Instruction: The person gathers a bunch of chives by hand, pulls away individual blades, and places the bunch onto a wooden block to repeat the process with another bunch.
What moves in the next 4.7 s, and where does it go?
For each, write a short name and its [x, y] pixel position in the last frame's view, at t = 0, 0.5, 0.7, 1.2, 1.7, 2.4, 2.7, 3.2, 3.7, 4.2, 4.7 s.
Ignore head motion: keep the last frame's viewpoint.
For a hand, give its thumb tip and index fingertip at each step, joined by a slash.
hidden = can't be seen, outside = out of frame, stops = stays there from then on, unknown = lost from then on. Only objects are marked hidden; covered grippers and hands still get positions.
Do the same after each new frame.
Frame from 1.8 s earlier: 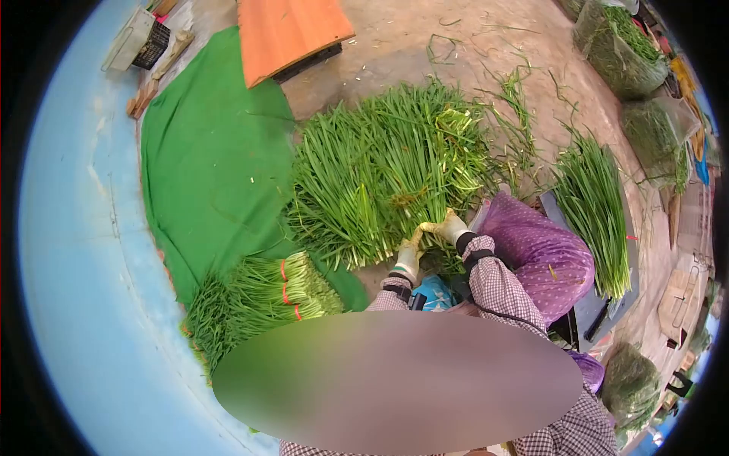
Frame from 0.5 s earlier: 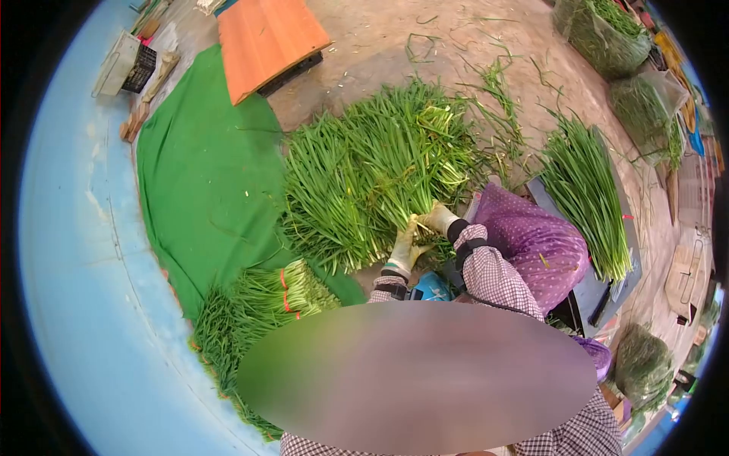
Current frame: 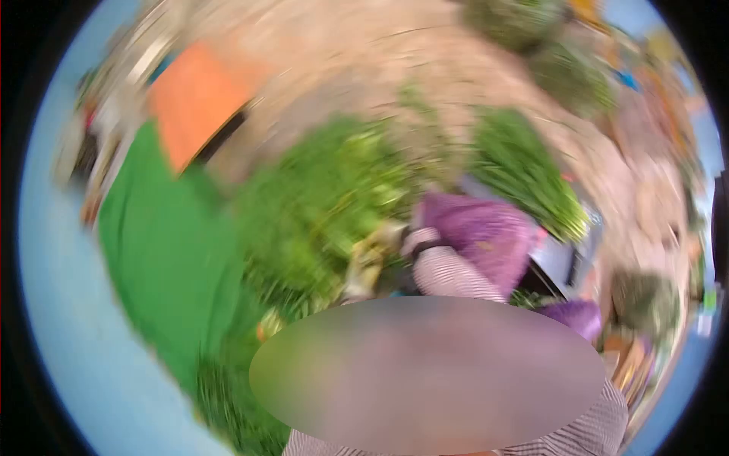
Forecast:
bunch of green chives: [347, 205] [343, 186] [367, 180] [376, 152] [433, 175] [604, 340] [588, 359] [595, 355] [628, 345] [596, 287] [595, 235]
left hand: [363, 242]/[366, 239] [358, 247]/[361, 248] [363, 243]/[363, 243] [363, 257]/[353, 263] [293, 210]/[267, 188] [529, 436]/[533, 426] [566, 380]/[575, 369] [544, 310]/[539, 301] [587, 388]/[586, 391] [601, 319]/[608, 315] [584, 265]/[589, 251]
right hand: [363, 238]/[362, 232] [387, 224]/[389, 222] [410, 205]/[409, 200] [471, 191]/[459, 165] [558, 219]/[554, 165] [637, 373]/[647, 349] [618, 382]/[620, 360] [637, 379]/[641, 356] [640, 389]/[655, 364] [583, 363]/[605, 347] [565, 332]/[590, 305]

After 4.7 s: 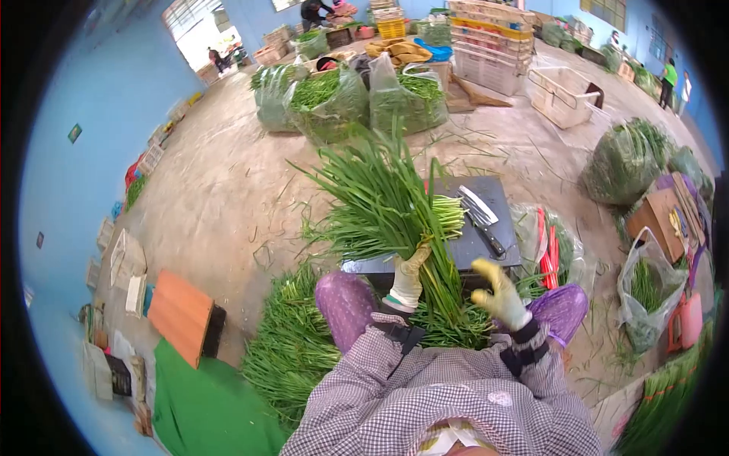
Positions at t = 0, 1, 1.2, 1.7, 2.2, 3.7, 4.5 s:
bunch of green chives: [410, 222] [488, 168] [497, 161] [521, 201] [473, 227] [343, 317] [340, 323]
left hand: [423, 248]/[424, 234] [496, 208]/[487, 177] [511, 201]/[498, 170] [428, 247]/[429, 209] [464, 268]/[448, 211] [264, 308]/[262, 299] [263, 310]/[262, 301]
right hand: [469, 302]/[480, 261] [489, 201]/[497, 157] [492, 175]/[509, 128] [504, 187]/[502, 170] [460, 231]/[454, 208] [435, 315]/[433, 306] [415, 294]/[392, 296]

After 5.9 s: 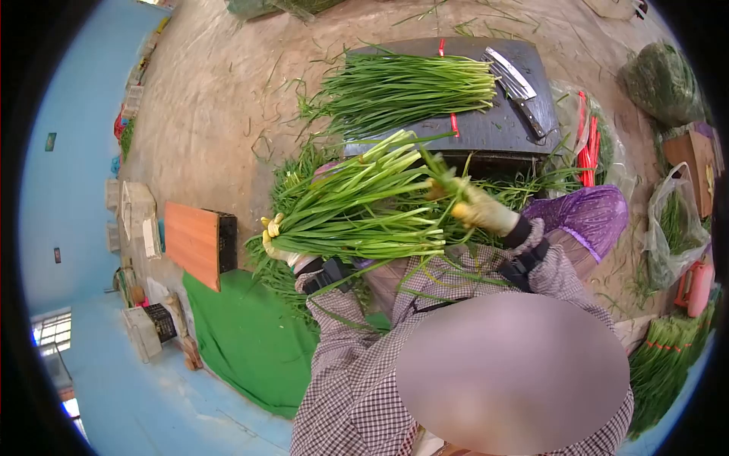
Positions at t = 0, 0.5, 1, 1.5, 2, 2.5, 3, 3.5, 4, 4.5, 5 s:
bunch of green chives: [347, 214] [345, 217] [344, 213] [346, 211] [344, 205] [346, 205] [352, 212] [350, 209] [347, 220] [343, 224] [342, 229]
left hand: [265, 230]/[270, 227] [266, 238]/[269, 235] [265, 244]/[266, 236] [270, 240]/[272, 237] [267, 245]/[268, 238] [270, 243]/[272, 235] [272, 236]/[273, 227] [269, 229]/[270, 222] [261, 229]/[255, 213] [259, 230]/[253, 216] [256, 234]/[248, 219]
right hand: [447, 210]/[437, 180] [486, 202]/[470, 193] [427, 247]/[410, 233] [479, 219]/[465, 219] [499, 209]/[485, 210] [466, 228]/[468, 209] [427, 218]/[426, 216] [432, 200]/[428, 183] [407, 212]/[394, 185] [424, 205]/[407, 195] [503, 215]/[503, 205]

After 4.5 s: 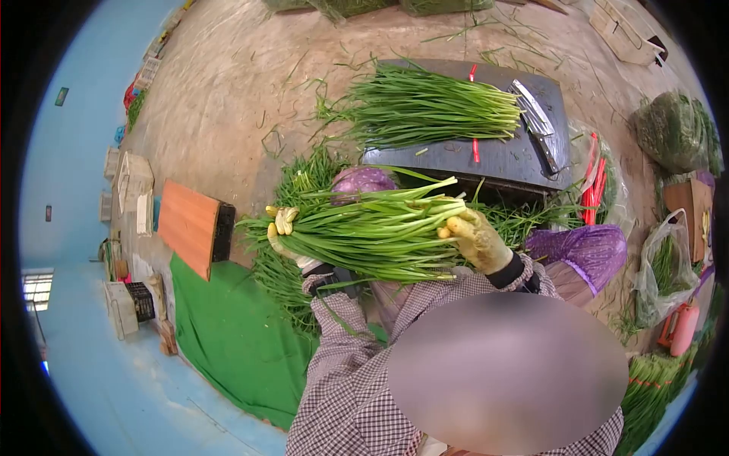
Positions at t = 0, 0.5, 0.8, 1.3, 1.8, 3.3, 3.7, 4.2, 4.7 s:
bunch of green chives: [359, 231] [357, 235] [352, 235] [348, 237] [340, 238] [362, 236] [364, 244] stops
left hand: [271, 224]/[267, 209] [267, 228]/[261, 211] [261, 224]/[258, 204] [260, 234]/[254, 214] [255, 240]/[246, 215] [272, 239]/[266, 220] [276, 237]/[271, 219] [278, 239]/[273, 222] [285, 242]/[279, 226]
right hand: [450, 223]/[433, 211] [513, 242]/[514, 233] [419, 218]/[419, 214] [445, 211]/[444, 212] [432, 182]/[425, 188] [440, 203]/[428, 194] [418, 240]/[403, 231] [410, 229]/[403, 226] [514, 192]/[499, 189]

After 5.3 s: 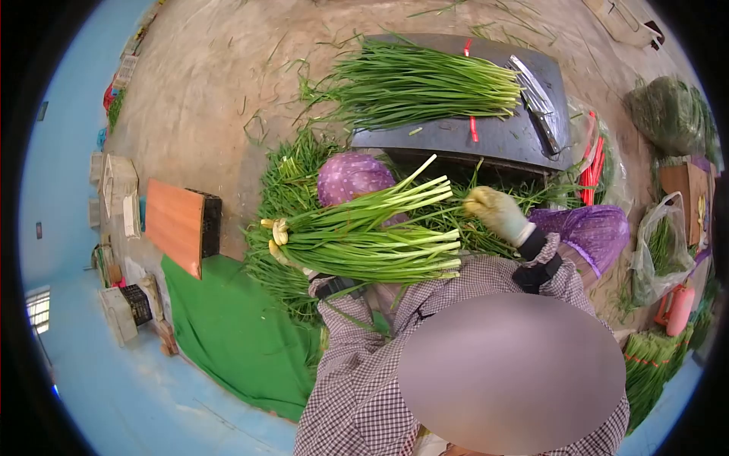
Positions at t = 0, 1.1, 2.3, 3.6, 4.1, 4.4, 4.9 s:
bunch of green chives: [359, 234] [363, 237] [339, 237] [347, 235] [338, 238] [357, 233] [359, 232]
left hand: [273, 240]/[265, 222] [273, 240]/[265, 220] [257, 248]/[261, 243] [263, 245]/[256, 224] [258, 255]/[247, 229] [269, 246]/[262, 226] [271, 245]/[263, 224]
right hand: [465, 214]/[470, 209] [471, 198]/[472, 208] [403, 262]/[397, 261] [415, 192]/[417, 186] [393, 202]/[398, 197] [470, 234]/[470, 235] [427, 215]/[432, 209]

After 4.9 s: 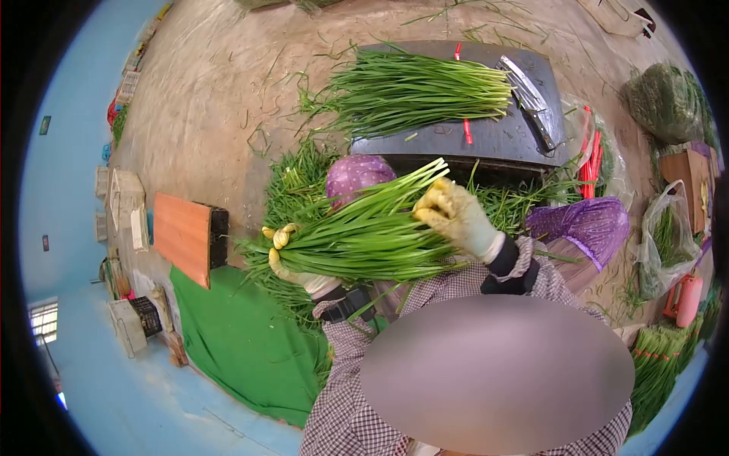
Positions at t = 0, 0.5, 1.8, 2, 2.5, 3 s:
bunch of green chives: [359, 236] [369, 234] [370, 221] stops
left hand: [275, 250]/[267, 231] [283, 245]/[277, 226] [281, 243]/[281, 232] [276, 244]/[280, 236] [279, 241]/[288, 231] [282, 240]/[290, 229]
right hand: [422, 216]/[426, 210] [498, 216]/[497, 198] [432, 238]/[421, 218] [499, 193]/[482, 196] [430, 204]/[416, 190] [425, 204]/[414, 188]

